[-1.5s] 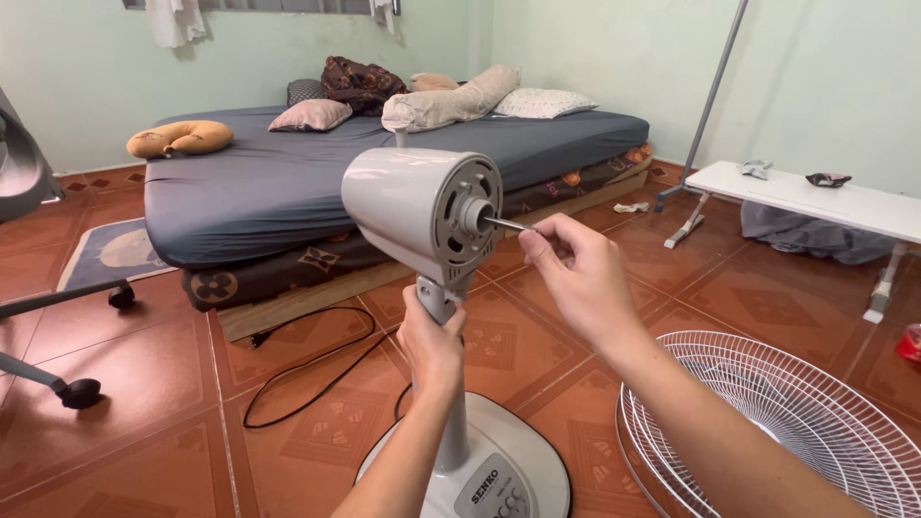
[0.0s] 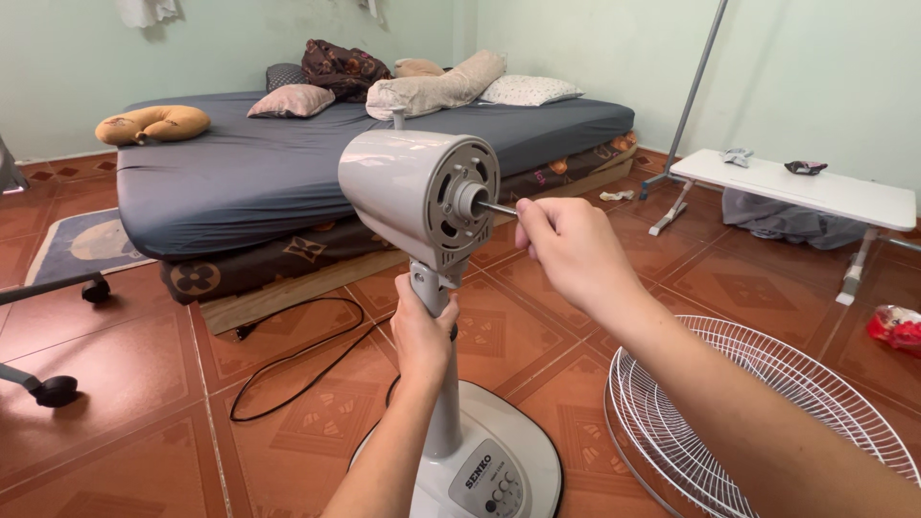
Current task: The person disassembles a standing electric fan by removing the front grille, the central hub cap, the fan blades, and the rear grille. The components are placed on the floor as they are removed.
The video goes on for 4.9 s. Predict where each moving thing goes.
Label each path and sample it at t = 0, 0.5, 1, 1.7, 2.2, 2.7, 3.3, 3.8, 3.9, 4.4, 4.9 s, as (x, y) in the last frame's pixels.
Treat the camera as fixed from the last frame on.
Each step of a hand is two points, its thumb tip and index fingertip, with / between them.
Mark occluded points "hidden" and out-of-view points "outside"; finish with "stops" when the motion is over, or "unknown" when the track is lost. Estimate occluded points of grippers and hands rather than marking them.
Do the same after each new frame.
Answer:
right hand: (521, 206)/(524, 243) (556, 213)/(536, 213) (605, 241)/(578, 235) (499, 123)/(490, 120) (419, 165)/(441, 141) (442, 171)/(463, 134) (427, 187)/(470, 140) (412, 199)/(449, 150) (412, 198)/(450, 149) (514, 66)/(480, 97) (473, 344)/(460, 306)

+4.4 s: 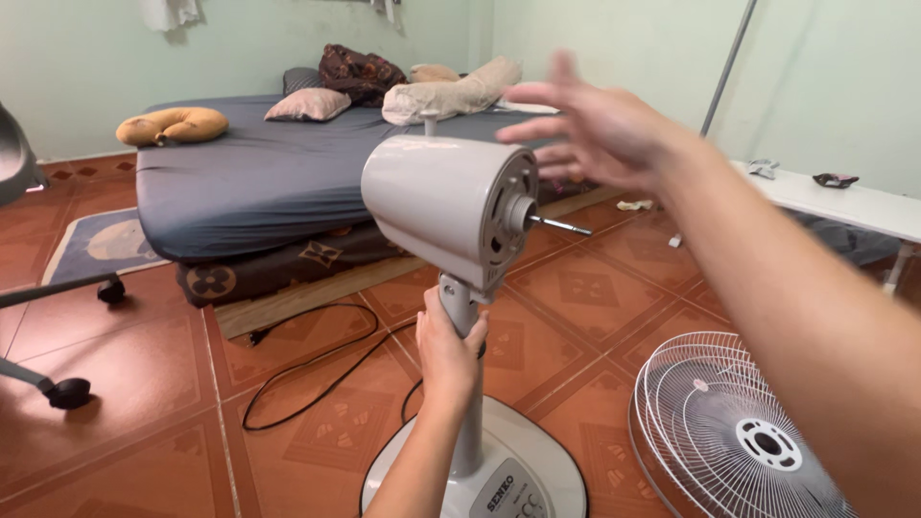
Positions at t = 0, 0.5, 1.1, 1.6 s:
grey standing fan body: (455, 273) (451, 273) (461, 276) (496, 286)
left hand: (485, 316)/(449, 288) (484, 314)/(446, 287) (488, 313)/(473, 281) (511, 336)/(514, 317)
right hand: (551, 68)/(509, 102) (492, 360)/(478, 319) (478, 363)/(483, 317) (510, 341)/(523, 294)

